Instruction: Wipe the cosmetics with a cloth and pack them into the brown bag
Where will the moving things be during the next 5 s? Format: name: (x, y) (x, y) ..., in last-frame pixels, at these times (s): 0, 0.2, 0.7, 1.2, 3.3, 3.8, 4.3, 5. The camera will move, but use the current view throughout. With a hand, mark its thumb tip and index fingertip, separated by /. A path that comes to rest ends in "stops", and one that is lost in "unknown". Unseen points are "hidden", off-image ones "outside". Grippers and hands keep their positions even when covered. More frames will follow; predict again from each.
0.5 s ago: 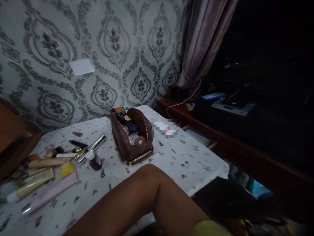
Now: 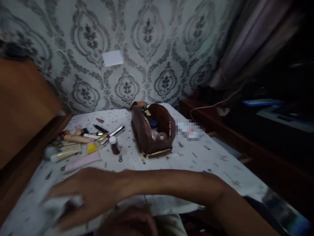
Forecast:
white cloth: hidden (111, 170) (94, 179) (76, 149) hidden hidden (119, 135) hidden
small jar with yellow lid: (92, 148) (92, 148) (92, 148) (92, 148) hidden hidden (135, 149) (152, 112)

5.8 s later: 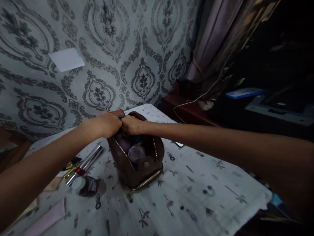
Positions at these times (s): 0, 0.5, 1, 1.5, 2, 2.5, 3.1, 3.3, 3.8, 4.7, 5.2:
left hand: (112, 128)/(113, 130) (112, 129)/(112, 131) (109, 128)/(110, 132) (112, 128)/(114, 132) (113, 130)/(118, 131) (112, 129)/(116, 131) (112, 128)/(113, 131) (112, 128)/(113, 131) (113, 130)/(117, 131) (115, 118)/(123, 117) (116, 117)/(123, 116)
right hand: (126, 134)/(123, 128) (125, 131)/(121, 127) (126, 132)/(122, 132) (126, 139)/(125, 140) unknown

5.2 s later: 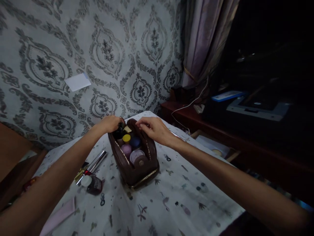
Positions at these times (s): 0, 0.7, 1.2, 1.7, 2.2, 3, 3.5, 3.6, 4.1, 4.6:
left hand: (117, 124)/(123, 123) (104, 199)/(111, 183) (73, 204)/(82, 208) (61, 189)/(69, 188) (73, 171)/(77, 171) (53, 177)/(58, 173) outside outside (6, 205)/(8, 206) (76, 176)/(79, 173)
right hand: (142, 125)/(135, 126) (101, 222)/(91, 213) (70, 234)/(70, 225) (75, 210)/(76, 210) (71, 216)/(71, 220) (69, 220)/(70, 223) (69, 220)/(70, 223) (69, 220)/(70, 223) (69, 220)/(70, 224) (73, 222)/(72, 226)

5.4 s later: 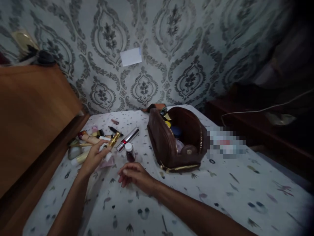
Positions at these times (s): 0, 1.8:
white cloth: (106, 159) (114, 183)
shiny gold tube: (114, 140) (123, 168)
left hand: (111, 146)/(111, 142) (118, 154)/(126, 162)
right hand: (122, 170)/(119, 174) (131, 163)/(131, 162)

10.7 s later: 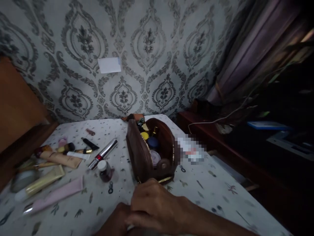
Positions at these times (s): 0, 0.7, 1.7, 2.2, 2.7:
left hand: (141, 227)/(148, 218) (65, 192)/(64, 206) (43, 157)/(50, 152) (88, 153)/(88, 151) (67, 149)/(66, 153)
right hand: (126, 228)/(139, 222) (78, 203)/(86, 213) (78, 225)/(89, 235) stops

